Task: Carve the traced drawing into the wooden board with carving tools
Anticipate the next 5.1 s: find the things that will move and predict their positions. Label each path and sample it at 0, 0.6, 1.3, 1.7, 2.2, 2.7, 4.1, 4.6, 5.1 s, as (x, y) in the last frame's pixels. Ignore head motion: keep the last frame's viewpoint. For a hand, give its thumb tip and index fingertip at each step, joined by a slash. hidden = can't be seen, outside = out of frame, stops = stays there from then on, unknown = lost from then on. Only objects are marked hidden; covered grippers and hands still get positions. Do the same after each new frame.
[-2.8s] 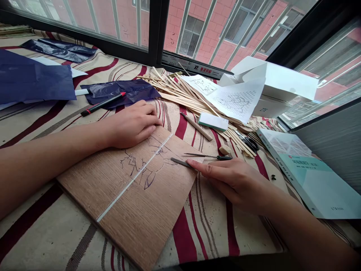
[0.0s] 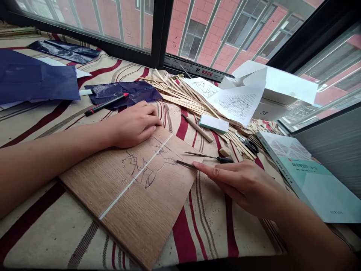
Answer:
flat metal carving tool with black handle: (190, 166) (187, 165) (187, 165) (187, 166) (189, 166) (189, 166) (180, 165) (178, 165) (185, 166)
right hand: (214, 175)/(191, 164) (211, 175)/(189, 163) (211, 177)/(188, 163) (214, 177)/(190, 165) (213, 176)/(190, 166) (214, 171)/(191, 164) (208, 172)/(183, 164) (207, 172)/(182, 164) (212, 170)/(187, 163)

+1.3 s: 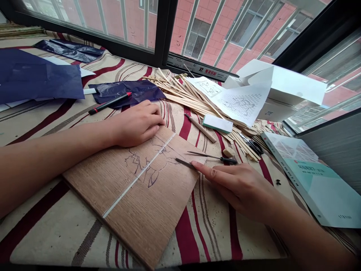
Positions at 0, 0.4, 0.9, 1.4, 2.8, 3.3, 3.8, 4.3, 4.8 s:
flat metal carving tool with black handle: (189, 165) (189, 166) (191, 167) (191, 166) (182, 165) (180, 165) (186, 166) (193, 165) (190, 165)
right hand: (213, 177)/(190, 163) (216, 177)/(192, 165) (216, 177)/(192, 166) (216, 171)/(193, 164) (210, 172)/(185, 164) (209, 173)/(184, 164) (214, 170)/(189, 163) (217, 171)/(193, 162) (214, 175)/(189, 164)

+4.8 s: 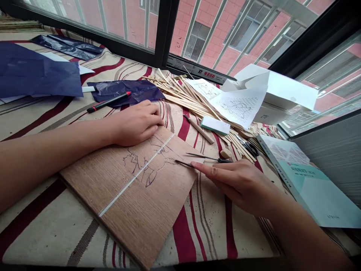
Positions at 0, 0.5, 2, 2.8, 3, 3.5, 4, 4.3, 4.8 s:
flat metal carving tool with black handle: (189, 166) (183, 163) (184, 162) (180, 162) (184, 163) (181, 162) (181, 162) (183, 162) (174, 166)
right hand: (213, 176)/(189, 164) (210, 172)/(186, 161) (207, 168)/(183, 159) (207, 168)/(182, 157) (208, 169)/(182, 158) (207, 169)/(182, 160) (206, 169)/(182, 159) (206, 168)/(183, 158) (205, 171)/(178, 162)

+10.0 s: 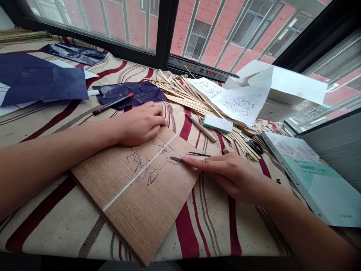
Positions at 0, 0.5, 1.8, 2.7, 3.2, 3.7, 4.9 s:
flat metal carving tool with black handle: (182, 160) (182, 158) (183, 160) (183, 160) (181, 160) (201, 161) (184, 165)
right hand: (209, 167)/(181, 159) (210, 167)/(182, 158) (211, 167)/(181, 158) (212, 166)/(183, 158) (213, 166)/(181, 159) (217, 163)/(196, 149) (213, 171)/(184, 161)

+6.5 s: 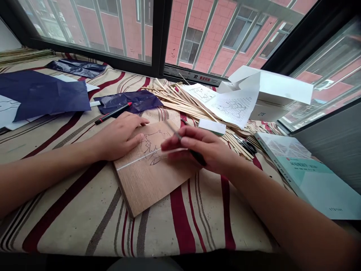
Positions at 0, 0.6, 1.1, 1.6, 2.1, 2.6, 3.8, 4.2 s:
wooden board with traced drawing: (152, 162) (158, 158) (158, 157) (157, 158) (154, 160) (153, 161) (148, 165) (148, 166)
flat metal carving tool with black handle: (186, 145) (185, 156) (180, 157) (178, 157) (175, 158) (174, 160) (169, 166) (165, 164)
left hand: (144, 134)/(148, 125) (151, 125)/(153, 123) (157, 128)/(159, 125) (157, 129)/(160, 126) (156, 130)/(161, 126) (156, 131)/(161, 127) stops
right hand: (176, 136)/(173, 139) (204, 157)/(182, 155) (202, 160)/(178, 156) (201, 156)/(177, 154) (198, 157)/(175, 156) (200, 163)/(173, 158) (197, 177)/(167, 163) (193, 175)/(167, 161)

